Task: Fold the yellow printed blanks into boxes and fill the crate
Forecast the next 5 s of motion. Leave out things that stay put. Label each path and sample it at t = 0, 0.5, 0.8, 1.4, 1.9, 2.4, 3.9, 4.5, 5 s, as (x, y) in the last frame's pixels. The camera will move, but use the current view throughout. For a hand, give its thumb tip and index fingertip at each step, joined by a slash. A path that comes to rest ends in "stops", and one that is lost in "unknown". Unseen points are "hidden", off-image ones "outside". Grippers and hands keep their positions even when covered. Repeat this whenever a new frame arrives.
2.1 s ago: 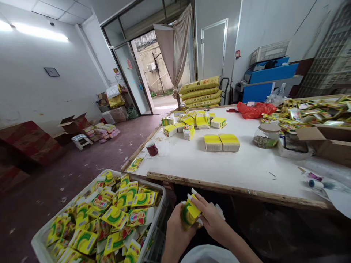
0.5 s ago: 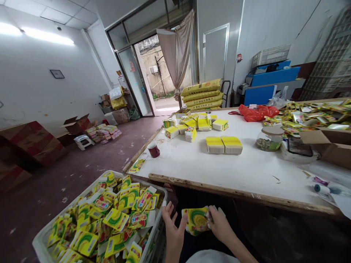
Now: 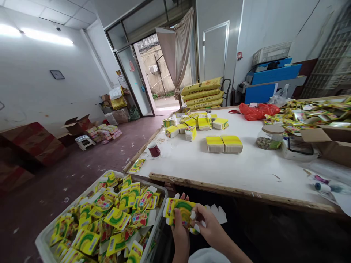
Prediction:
yellow printed box: (181, 212) (183, 213) (182, 209) (183, 207) (174, 226) (175, 217) (135, 223) stops
yellow printed box: hidden hidden hidden hidden hidden hidden (199, 217) (186, 214) (183, 207)
right hand: (194, 227)/(195, 222) (193, 227)/(193, 219) (196, 223)/(193, 221) (202, 212)/(197, 202) (199, 209)/(196, 200) (201, 218)/(191, 207) (214, 224)/(212, 215) (197, 224)/(203, 218) (192, 218)/(196, 211)

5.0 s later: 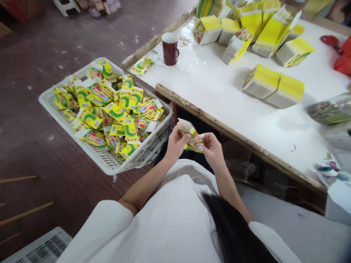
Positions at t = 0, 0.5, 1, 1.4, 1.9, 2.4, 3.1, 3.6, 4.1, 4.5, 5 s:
yellow printed box: (189, 133) (195, 138) (199, 145) (192, 140) (185, 130) (92, 121) stops
yellow printed box: hidden hidden hidden hidden hidden (193, 143) (195, 137) (181, 136) (194, 140) (197, 146) (193, 143)
left hand: (189, 133)/(187, 127) (195, 151)/(193, 133) (194, 154)/(198, 140) (185, 148)/(189, 133) (181, 141)/(173, 125) (175, 131)/(168, 126) (182, 136)/(175, 132) (175, 129)/(182, 126) (192, 153)/(184, 122) (197, 156)/(193, 136) (191, 151)/(190, 132)
right hand: (193, 144)/(198, 140) (199, 142)/(200, 134) (198, 141)/(189, 130) (196, 144)/(192, 131) (193, 146)/(199, 131) (199, 150)/(202, 145) (200, 145)/(205, 141) (182, 150)/(190, 141) (201, 143)/(196, 146) (195, 140)/(192, 131) (192, 149)/(191, 130)

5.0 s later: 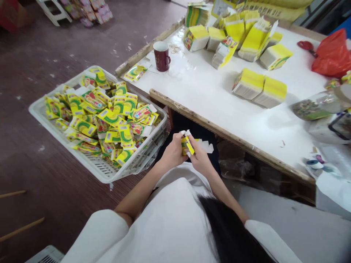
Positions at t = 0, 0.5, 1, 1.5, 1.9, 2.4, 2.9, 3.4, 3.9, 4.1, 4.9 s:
yellow printed box: (187, 145) (185, 144) (184, 144) (79, 141) stops
yellow printed box: hidden hidden hidden (189, 144) (189, 144) (175, 140) (172, 138) (184, 139) (191, 147) (192, 147) (185, 145)
left hand: (186, 153)/(185, 135) (183, 153)/(183, 137) (185, 153)/(182, 137) (166, 133)/(166, 135) (172, 137)/(169, 135) (160, 128)/(175, 130) (168, 130)/(178, 134) (169, 137)/(170, 128) (189, 157)/(188, 138) (188, 156)/(188, 143) (183, 152)/(183, 138)
right hand: (187, 151)/(186, 133) (192, 147)/(183, 141) (186, 147)/(190, 130) (195, 151)/(197, 148) (196, 151)/(197, 147) (180, 155)/(186, 148) (175, 159)/(181, 149) (197, 142)/(192, 143) (190, 141)/(190, 131) (187, 142)/(185, 133) (191, 149)/(186, 143)

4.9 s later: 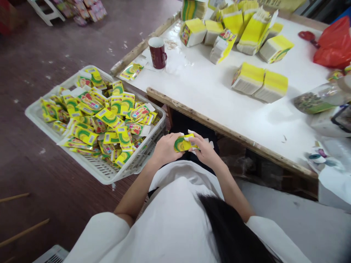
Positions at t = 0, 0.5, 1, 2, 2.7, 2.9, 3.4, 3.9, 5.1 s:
yellow printed box: (185, 143) (185, 142) (121, 119) stops
yellow printed box: hidden hidden (189, 142) (184, 141) (190, 139) (192, 143) (186, 141) (185, 143) (98, 126)
left hand: (183, 150)/(183, 137) (188, 150)/(184, 135) (164, 129)/(160, 128) (185, 138)/(181, 136) (192, 151)/(184, 132) (192, 152)/(187, 133) (187, 150)/(182, 131) (180, 153)/(183, 137) (171, 134)/(167, 132)
right hand: (192, 147)/(186, 141) (188, 146)/(190, 131) (196, 150)/(197, 145) (186, 149)/(189, 140) (194, 142)/(199, 126) (194, 138)/(188, 129) (189, 144)/(187, 130) (191, 149)/(188, 146) (197, 149)/(199, 144)

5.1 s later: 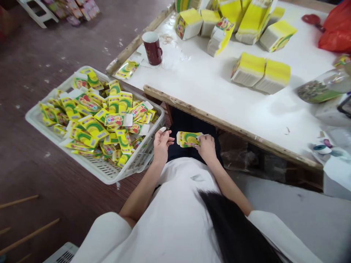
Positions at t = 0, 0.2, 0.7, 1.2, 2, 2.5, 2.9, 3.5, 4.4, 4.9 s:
yellow printed box: (189, 139) (190, 139) (188, 134) (171, 136) (187, 138) (192, 142) (186, 140) (185, 140) (113, 97) (113, 97)
yellow printed box: hidden hidden hidden hidden hidden hidden hidden hidden (189, 139) (173, 135)
left hand: (170, 132)/(166, 130) (171, 131)/(168, 128) (176, 138)/(176, 130) (167, 134)/(181, 133) (190, 156)/(182, 129) (187, 148)/(188, 135) (185, 152)/(185, 132) (184, 150)/(182, 134) (173, 130)/(168, 127) (172, 132)/(182, 130)
right hand: (197, 145)/(199, 140) (196, 145)/(199, 140) (199, 140)/(201, 138) (177, 157)/(183, 145) (192, 142)/(187, 137) (197, 133)/(193, 123) (185, 143)/(181, 129) (189, 147)/(186, 142) (198, 145)/(198, 140) (181, 151)/(188, 143)

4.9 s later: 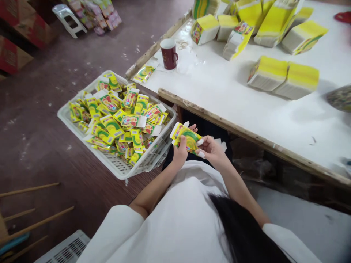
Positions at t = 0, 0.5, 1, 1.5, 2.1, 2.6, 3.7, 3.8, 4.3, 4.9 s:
yellow printed box: (186, 137) (189, 141) (196, 140) (203, 145) (194, 142) (197, 144) (120, 116) stops
yellow printed box: hidden hidden hidden hidden hidden hidden (189, 138) (184, 136) (193, 138) (202, 141)
right hand: (193, 153)/(199, 146) (191, 151)/(196, 144) (203, 144)/(198, 145) (201, 140)/(194, 132) (200, 146)/(193, 138) (196, 147)/(199, 133) (197, 146)/(202, 143) (191, 149)/(196, 145) (204, 144)/(200, 141) (205, 142)/(213, 125)

